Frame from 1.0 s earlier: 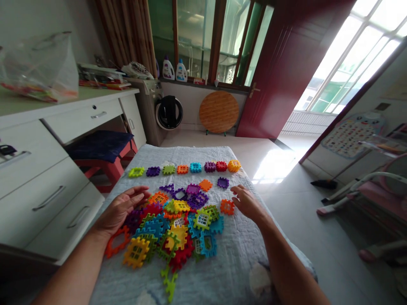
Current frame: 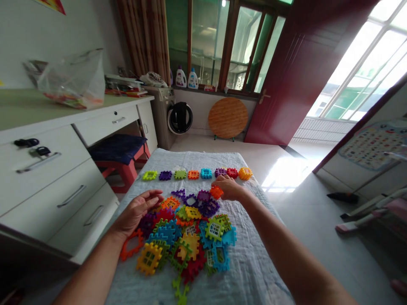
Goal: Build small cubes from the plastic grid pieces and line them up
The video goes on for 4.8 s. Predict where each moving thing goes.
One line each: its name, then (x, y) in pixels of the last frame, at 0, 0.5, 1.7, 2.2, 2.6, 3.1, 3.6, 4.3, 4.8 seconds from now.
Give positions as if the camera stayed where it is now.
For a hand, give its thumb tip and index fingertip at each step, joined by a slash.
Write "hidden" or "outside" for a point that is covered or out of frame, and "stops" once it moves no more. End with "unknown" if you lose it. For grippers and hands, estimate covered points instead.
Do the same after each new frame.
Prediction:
orange open frame piece: (217, 191) (217, 192) (193, 172) stops
solid orange tile: (216, 194) (216, 194) (193, 174) stops
solid light purple tile: (203, 196) (203, 196) (203, 196) (203, 196) (203, 196) (203, 196) (203, 196) (215, 197) (216, 197)
right hand: (221, 198)/(213, 190) (219, 201)/(216, 192) (195, 180)/(195, 170) (192, 182)/(193, 172) (202, 177)/(202, 165) (218, 204)/(207, 198) (217, 204)/(206, 199) (222, 195)/(219, 190) (217, 204)/(214, 193)

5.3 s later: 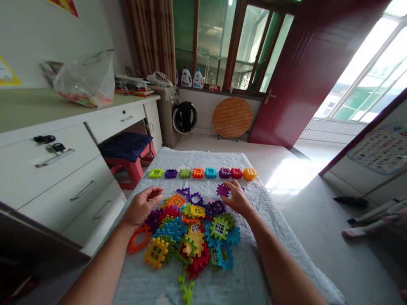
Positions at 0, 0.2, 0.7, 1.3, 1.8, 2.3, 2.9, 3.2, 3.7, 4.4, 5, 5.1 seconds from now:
dark purple window piece: (240, 190) (240, 190) (240, 190) (238, 189) (241, 190) (224, 194) (223, 194) (223, 194) (223, 194) (224, 197) (215, 201) (214, 205)
solid dark purple tile: hidden hidden hidden (217, 207) (217, 207) (217, 207) (215, 207) (226, 197) (225, 195) (224, 196) (215, 199) (213, 202)
dark purple open frame piece: hidden hidden hidden hidden hidden hidden (215, 207) (230, 195) (240, 199) (226, 195) (215, 198) (213, 202)
left hand: (164, 196)/(163, 190) (165, 195)/(164, 190) (163, 196)/(162, 191) (166, 198)/(164, 194) (166, 198)/(165, 194) (166, 199)/(165, 194) (165, 198)/(165, 194) (165, 198)/(165, 195) (166, 198)/(165, 195) (167, 200)/(166, 195) (194, 212)/(196, 193) (202, 216)/(206, 193)
right hand: (224, 197)/(221, 185) (224, 200)/(220, 188) (225, 200)/(221, 188) (243, 196)/(240, 183) (241, 189)/(239, 183) (226, 197)/(224, 188) (212, 215)/(211, 207) (231, 192)/(226, 190) (238, 205)/(238, 194) (227, 203)/(225, 187) (218, 209)/(214, 193) (215, 213)/(210, 195)

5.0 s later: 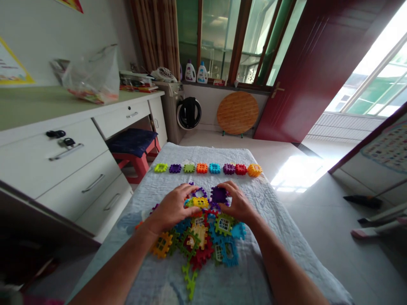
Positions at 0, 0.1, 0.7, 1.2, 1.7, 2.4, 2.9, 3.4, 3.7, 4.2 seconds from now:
dark purple window piece: (219, 197) (217, 200) (214, 202) (213, 200) (213, 200) (176, 166) stops
solid dark purple tile: (219, 195) (216, 198) (213, 200) (211, 198) (212, 199) (176, 166) stops
dark purple open frame piece: (219, 194) (216, 197) (214, 200) (212, 198) (213, 199) (176, 166) stops
left hand: (198, 207)/(200, 188) (205, 211)/(209, 189) (210, 210)/(216, 189) (210, 208)/(210, 188) (209, 208)/(217, 191) (175, 172)/(178, 162) stops
right hand: (221, 205)/(217, 188) (219, 208)/(214, 191) (209, 211)/(208, 191) (214, 210)/(213, 189) (216, 209)/(212, 192) (229, 193)/(228, 181) (231, 192)/(229, 182) stops

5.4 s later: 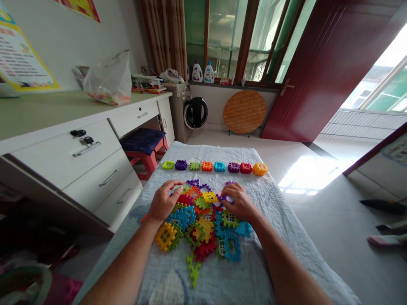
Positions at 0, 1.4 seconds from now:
yellow window piece: (210, 197) (240, 191)
left hand: (182, 188)/(184, 185) (174, 191)/(173, 189)
right hand: (223, 201)/(220, 200) (238, 192)/(242, 182)

